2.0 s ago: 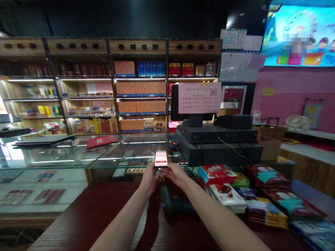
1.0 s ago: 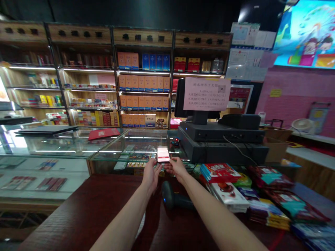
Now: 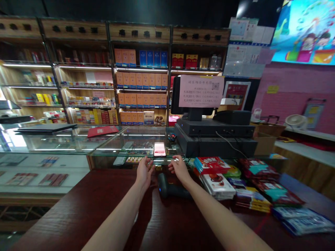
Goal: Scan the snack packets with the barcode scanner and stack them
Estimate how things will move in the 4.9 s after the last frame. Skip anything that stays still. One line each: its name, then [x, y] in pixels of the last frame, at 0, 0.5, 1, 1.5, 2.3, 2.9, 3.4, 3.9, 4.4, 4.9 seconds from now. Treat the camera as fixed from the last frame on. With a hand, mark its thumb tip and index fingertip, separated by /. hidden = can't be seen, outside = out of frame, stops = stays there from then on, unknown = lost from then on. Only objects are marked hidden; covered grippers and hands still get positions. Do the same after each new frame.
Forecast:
black handheld barcode scanner: [169, 188] [168, 187] [170, 206] [177, 221] [181, 220] stops
red snack packet with blue ends: [212, 164] [212, 164] [212, 164] [212, 164] [210, 162] [209, 162] [201, 163] [175, 164] [170, 167] [173, 171]
left hand: [146, 158]/[147, 158] [144, 173]/[146, 170] [145, 182]/[148, 178] [152, 184]/[155, 180] [206, 167]/[199, 161] [207, 168]/[200, 166] [194, 168]/[190, 164] [161, 175]/[161, 165] [154, 179]/[155, 167] [156, 182]/[158, 171]
right hand: [171, 160]/[172, 158] [173, 198]/[172, 179] [184, 216]/[175, 200] [197, 233]/[182, 214] [227, 167]/[229, 160] [224, 165]/[224, 163] [217, 166]/[213, 171] [194, 174]/[190, 165] [188, 182]/[186, 169] [190, 181]/[188, 173]

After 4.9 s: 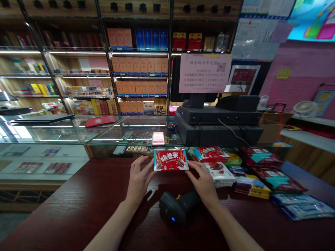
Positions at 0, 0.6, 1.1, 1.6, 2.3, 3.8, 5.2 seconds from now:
black handheld barcode scanner: [178, 207] [178, 207] [178, 207] [178, 207] [178, 207] [173, 183] [168, 201]
red snack packet with blue ends: [171, 160] [170, 165] [168, 173] [172, 170] [171, 176] [152, 162] [153, 162]
left hand: [153, 170]/[154, 160] [153, 170]/[154, 164] [152, 168]/[152, 170] [162, 181]/[157, 158] [155, 180]/[161, 161] [140, 170]/[141, 154] [141, 170]/[142, 154]
right hand: [188, 169]/[187, 161] [188, 170]/[184, 164] [186, 169]/[182, 169] [190, 166]/[187, 168] [188, 168]/[185, 170] [182, 192]/[174, 178] [179, 209]/[168, 188]

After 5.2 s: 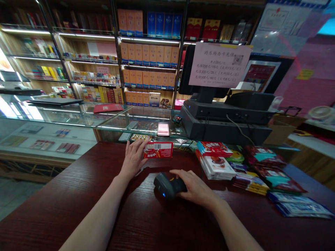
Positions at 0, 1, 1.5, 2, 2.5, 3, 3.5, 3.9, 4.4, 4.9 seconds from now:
red snack packet with blue ends: [158, 150] [169, 159] [169, 160] [169, 161] [159, 150] [146, 148] [143, 150] stops
left hand: [146, 156]/[148, 141] [153, 162]/[160, 147] [153, 163]/[160, 146] [154, 166]/[159, 146] [147, 151]/[145, 140] [131, 147]/[131, 144] [129, 153]/[129, 150] stops
right hand: [179, 193]/[170, 174] [186, 165]/[185, 154] [185, 164]/[184, 155] [183, 163]/[183, 153] [170, 157]/[170, 149] [156, 152]/[153, 150] [150, 156]/[148, 152] [151, 160]/[148, 150] [151, 162]/[147, 153] [159, 158]/[156, 149]

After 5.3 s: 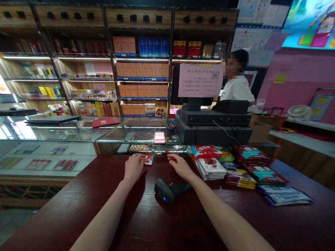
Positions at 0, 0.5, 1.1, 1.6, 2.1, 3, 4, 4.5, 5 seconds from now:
red snack packet with blue ends: [208, 151] [208, 151] [208, 151] [205, 150] [204, 151] [175, 150] [171, 155] [172, 161] [173, 166]
left hand: [142, 159]/[145, 157] [168, 156]/[170, 155] [189, 157]/[189, 150] [204, 164]/[200, 150] [206, 165]/[199, 151] [165, 165]/[167, 153] [155, 166]/[161, 160] [155, 165]/[160, 158] [156, 164]/[161, 156]
right hand: [170, 162]/[167, 156] [192, 156]/[186, 151] [215, 153]/[210, 148] [216, 153]/[218, 146] [216, 154]/[217, 147] [187, 161]/[185, 150] [187, 165]/[185, 155] [187, 164]/[184, 160] [188, 161]/[185, 159]

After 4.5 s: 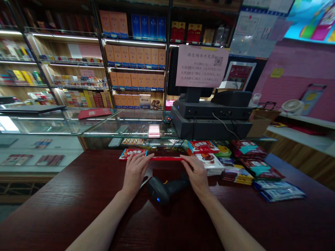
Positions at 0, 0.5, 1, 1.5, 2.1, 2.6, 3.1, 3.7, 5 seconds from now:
black handheld barcode scanner: [164, 190] [164, 190] [164, 190] [164, 190] [164, 190] [164, 190] [163, 190] [161, 185] [162, 178]
red snack packet with blue ends: [167, 158] [167, 164] [169, 164] [169, 167] [167, 166] [159, 160] [149, 155] [147, 155] [146, 154]
left hand: [148, 162]/[153, 155] [149, 162]/[154, 153] [153, 171]/[155, 151] [155, 171]/[156, 152] [153, 170]/[157, 154] [146, 168]/[150, 151] [138, 163]/[140, 148] stops
right hand: [183, 161]/[180, 157] [185, 158]/[181, 155] [186, 156]/[182, 154] [185, 157]/[181, 155] [183, 157]/[180, 155] [181, 161]/[181, 150] [175, 202]/[165, 176] [174, 189]/[162, 173] [170, 187]/[164, 167]

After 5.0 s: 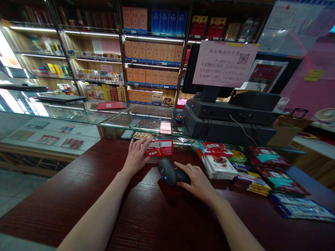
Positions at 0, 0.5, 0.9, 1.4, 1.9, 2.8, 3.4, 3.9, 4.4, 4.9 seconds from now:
black handheld barcode scanner: [171, 173] [170, 181] stops
red snack packet with blue ends: [159, 148] [161, 148] [164, 150] [169, 154] [170, 154] [172, 151] [168, 147] [153, 145] [146, 145] [145, 146]
left hand: [147, 155]/[151, 140] [149, 155]/[152, 140] [151, 156]/[155, 141] [155, 158]/[161, 144] [156, 159]/[161, 144] [157, 153]/[156, 141] [153, 150]/[154, 142] [138, 146]/[140, 143] [131, 149]/[134, 146] [128, 153]/[133, 144]
right hand: [179, 183]/[175, 163] [179, 189]/[173, 168] [180, 179]/[176, 168] [186, 164]/[185, 152] [184, 164]/[184, 151] [184, 162]/[186, 150] [180, 157]/[183, 148] [165, 153]/[164, 144] [158, 158]/[156, 148] [157, 160]/[154, 151]

